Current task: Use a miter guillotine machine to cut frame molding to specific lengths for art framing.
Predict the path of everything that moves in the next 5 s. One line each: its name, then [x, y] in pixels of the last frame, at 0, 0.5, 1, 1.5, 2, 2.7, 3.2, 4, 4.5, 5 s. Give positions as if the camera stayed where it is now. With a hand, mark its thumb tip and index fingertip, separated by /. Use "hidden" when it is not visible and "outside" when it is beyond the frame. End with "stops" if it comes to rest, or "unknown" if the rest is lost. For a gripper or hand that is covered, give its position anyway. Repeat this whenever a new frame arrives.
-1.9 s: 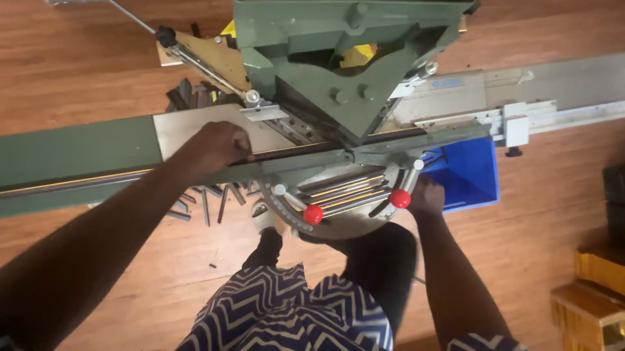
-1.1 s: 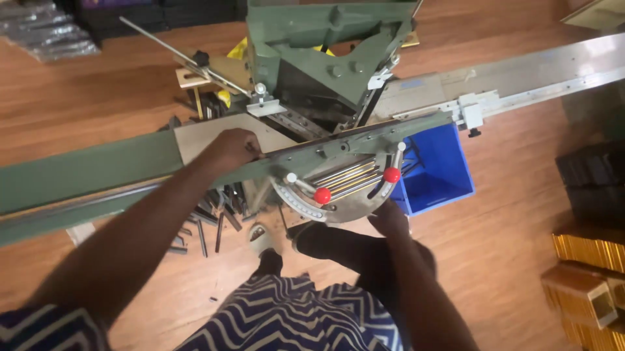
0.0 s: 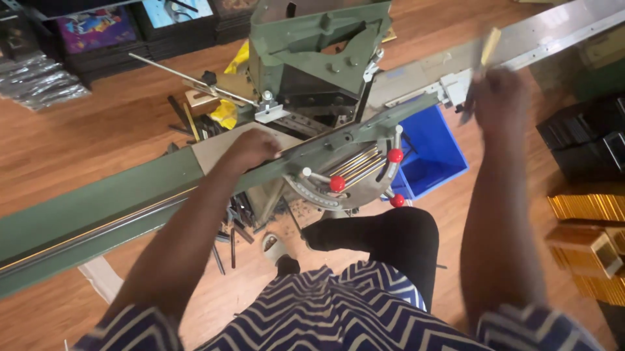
long black and gold molding strip: [156, 207] [155, 212] [167, 205] [184, 193] [181, 196] [180, 191] [172, 198] [138, 211] [163, 215] [157, 219]
short mitered molding piece: [480, 74] [366, 186] stops
short mitered molding piece: hidden hidden hidden hidden hidden hidden hidden [373, 114] [389, 202] [372, 193]
lever with red ball knob: [397, 201] [397, 201] [401, 190] [404, 181] [403, 188] [408, 169] [403, 182] [392, 206] hidden hidden
green guillotine blade head: [327, 59] [327, 59] [327, 59] [329, 72] [321, 82] [322, 86] [320, 64] stops
left hand: [276, 153]/[277, 150] [256, 166]/[260, 161] [275, 158]/[277, 155] [273, 156]/[275, 159] [270, 156]/[269, 157] [269, 158]/[268, 159] [272, 158]/[270, 156] [249, 167]/[253, 160] [293, 154]/[299, 149] [253, 172]/[257, 168]
right hand: [475, 78]/[472, 97] [366, 178]/[365, 185] [377, 203]/[387, 191] [390, 174]/[395, 174] [385, 179]/[395, 181] [391, 166]/[397, 164] [382, 203]/[388, 192] [386, 89]/[386, 84] [381, 213]/[380, 208] [383, 186]/[380, 193]

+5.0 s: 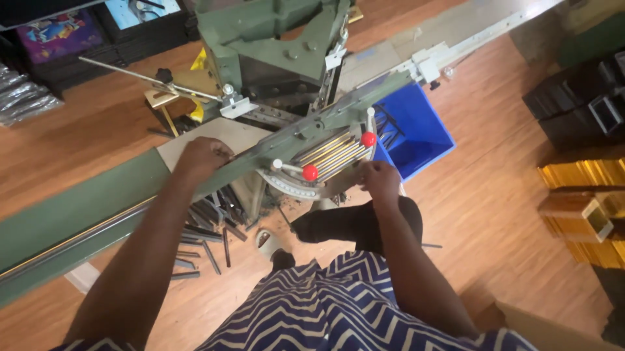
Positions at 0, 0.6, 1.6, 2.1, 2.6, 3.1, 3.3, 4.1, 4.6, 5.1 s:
long black and gold molding strip: [132, 213] [147, 196] [150, 196] [151, 190] [146, 193] [148, 188] [146, 190] [136, 199] [131, 199] [115, 214]
short mitered molding piece: hidden hidden hidden hidden hidden hidden hidden [353, 87] [366, 60] [351, 174]
lever with red ball knob: hidden [378, 174] [385, 161] [388, 156] [390, 142] [389, 141] [382, 166] [373, 185] [373, 185] hidden
green guillotine blade head: [285, 41] [288, 47] [292, 64] [293, 74] [296, 66] [290, 70] [288, 54] [290, 37] stops
left hand: [227, 159]/[231, 155] [246, 149]/[245, 148] [246, 148]/[244, 148] [247, 150]/[244, 151] [244, 145]/[242, 149] [248, 144]/[246, 147] [246, 144]/[245, 144] [251, 139]/[240, 143] [254, 141]/[242, 143] [215, 162]/[215, 158]
right hand: [359, 162]/[357, 170] [357, 167]/[368, 167] [366, 157]/[376, 159] [368, 156]/[376, 156] [371, 146]/[377, 143] [373, 146]/[378, 144] [365, 160]/[373, 161] [340, 80]/[333, 81] [368, 66]/[374, 64] [357, 175]/[360, 176]

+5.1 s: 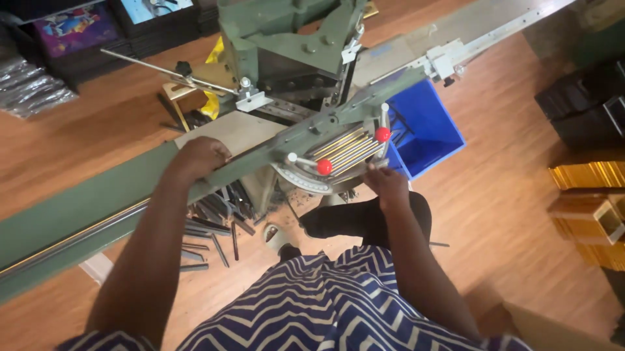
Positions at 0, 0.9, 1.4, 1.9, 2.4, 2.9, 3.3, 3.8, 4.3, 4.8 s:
long black and gold molding strip: [132, 210] [162, 200] [170, 190] [171, 192] [167, 189] [167, 191] [169, 189] [153, 199] [161, 194] [168, 197]
short mitered molding piece: hidden hidden hidden hidden hidden hidden hidden [345, 100] [394, 64] [383, 177]
lever with red ball knob: hidden hidden [402, 153] [396, 160] [399, 142] [392, 170] [387, 183] [387, 183] [387, 183] hidden
green guillotine blade head: [303, 41] [303, 41] [310, 48] [300, 60] [307, 65] [298, 56] [306, 39] stops
left hand: [227, 159]/[227, 155] [263, 143]/[262, 139] [262, 144]/[263, 146] [262, 144]/[264, 146] [257, 147]/[257, 147] [256, 148]/[257, 146] [267, 137]/[258, 143] [264, 136]/[258, 141] [264, 141]/[260, 142] [267, 141]/[269, 137]
right hand: [367, 173]/[370, 173] [372, 176]/[378, 163] [380, 150]/[390, 151] [378, 154]/[387, 155] [377, 145]/[385, 140] [375, 162]/[384, 163] [416, 113]/[416, 118] [353, 91]/[349, 88] [407, 65]/[407, 62] [382, 187]/[381, 184]

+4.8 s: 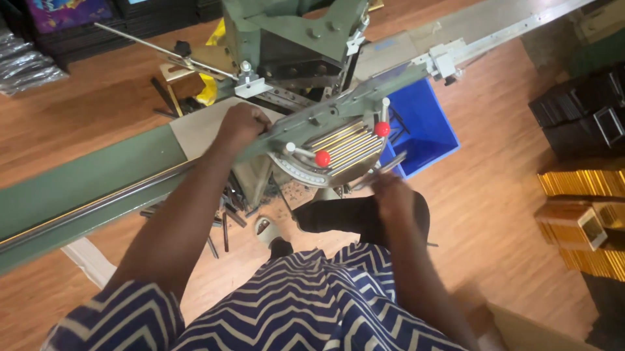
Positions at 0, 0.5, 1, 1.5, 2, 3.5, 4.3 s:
long black and gold molding strip: [161, 176] [142, 187] [163, 176] [158, 174] [161, 175] [160, 175] [157, 185]
short mitered molding piece: [381, 171] [363, 170] [359, 173] stops
lever with red ball knob: hidden hidden hidden [396, 156] [395, 159] [390, 178] [390, 178]
green guillotine blade head: [308, 25] [308, 25] [308, 25] [316, 45] [306, 54] [321, 25] [321, 25]
left hand: [265, 126]/[268, 123] [247, 140]/[248, 136] [262, 132]/[264, 130] [256, 134]/[258, 135] [256, 134]/[259, 135] [249, 135]/[250, 133] [260, 140]/[254, 140]
right hand: [379, 180]/[378, 177] [367, 164]/[363, 172] [373, 177]/[384, 159] [374, 154]/[380, 153] [378, 156]/[385, 156] [430, 77]/[432, 82] [431, 60]/[443, 73]

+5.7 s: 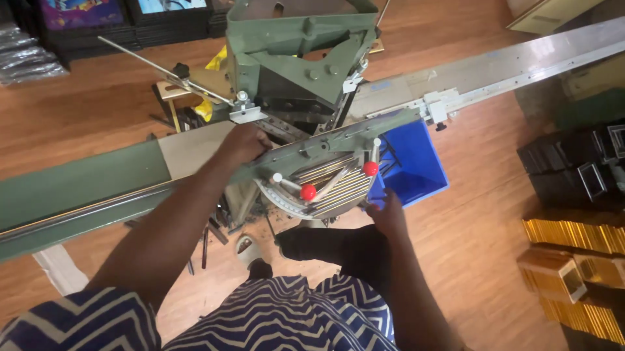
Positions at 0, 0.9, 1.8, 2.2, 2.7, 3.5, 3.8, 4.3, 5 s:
long black and gold molding strip: [151, 191] [171, 183] [175, 181] [171, 184] [160, 181] [143, 185] [152, 188] [147, 198] [148, 194]
short mitered molding piece: hidden hidden hidden hidden hidden [376, 108] [418, 141] [361, 204] [348, 185]
lever with red ball knob: [374, 209] [385, 184] [392, 169] [378, 206] [367, 213] [367, 213] [367, 213] hidden hidden
green guillotine blade head: [312, 62] [310, 81] [309, 88] [309, 76] [316, 58] stops
left hand: [263, 151]/[268, 147] [266, 151]/[256, 151] [272, 153]/[257, 154] [267, 150]/[263, 150] [265, 140]/[257, 143] [267, 143]/[258, 145] [263, 144]/[254, 147] [252, 154]/[248, 154] [257, 155]/[260, 150]
right hand: [365, 206]/[381, 191] [368, 181]/[374, 181] [373, 171]/[382, 167] [366, 193]/[374, 197] [416, 119]/[418, 120] [385, 102]/[382, 102] [414, 147]/[402, 145] [361, 191]/[356, 203] [353, 174]/[349, 191]

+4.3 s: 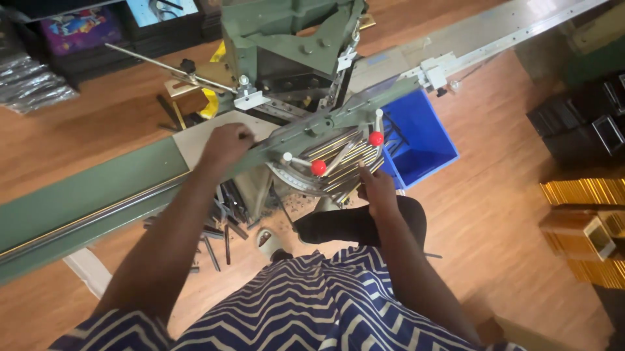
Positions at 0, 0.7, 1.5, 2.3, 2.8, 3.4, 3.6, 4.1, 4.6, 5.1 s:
long black and gold molding strip: [156, 189] [157, 188] [165, 181] [158, 182] [163, 176] [159, 178] [158, 177] [160, 175] [161, 172] [170, 177]
short mitered molding piece: [363, 176] [348, 159] [339, 157] stops
lever with red ball knob: hidden hidden hidden [379, 181] [387, 166] [390, 157] [388, 159] [390, 152] [392, 152] [360, 199]
green guillotine blade head: [303, 41] [303, 41] [303, 41] [305, 50] [299, 75] [308, 68] [300, 77] [312, 66] [301, 79] [301, 43]
left hand: [252, 138]/[248, 139] [257, 141]/[260, 136] [271, 129]/[276, 126] [247, 145]/[247, 144] [251, 148]/[244, 147] [250, 146]/[245, 146] [250, 147]/[245, 146] [250, 144]/[246, 144] [249, 143]/[247, 143] [256, 138]/[250, 140]
right hand: [362, 163]/[359, 177] [352, 148]/[350, 165] [375, 168]/[371, 180] [362, 171]/[368, 169] [369, 162]/[373, 160] [370, 155]/[376, 153] [370, 156]/[377, 153] [370, 154]/[377, 150] [372, 153]/[377, 148] [351, 186]/[360, 184]

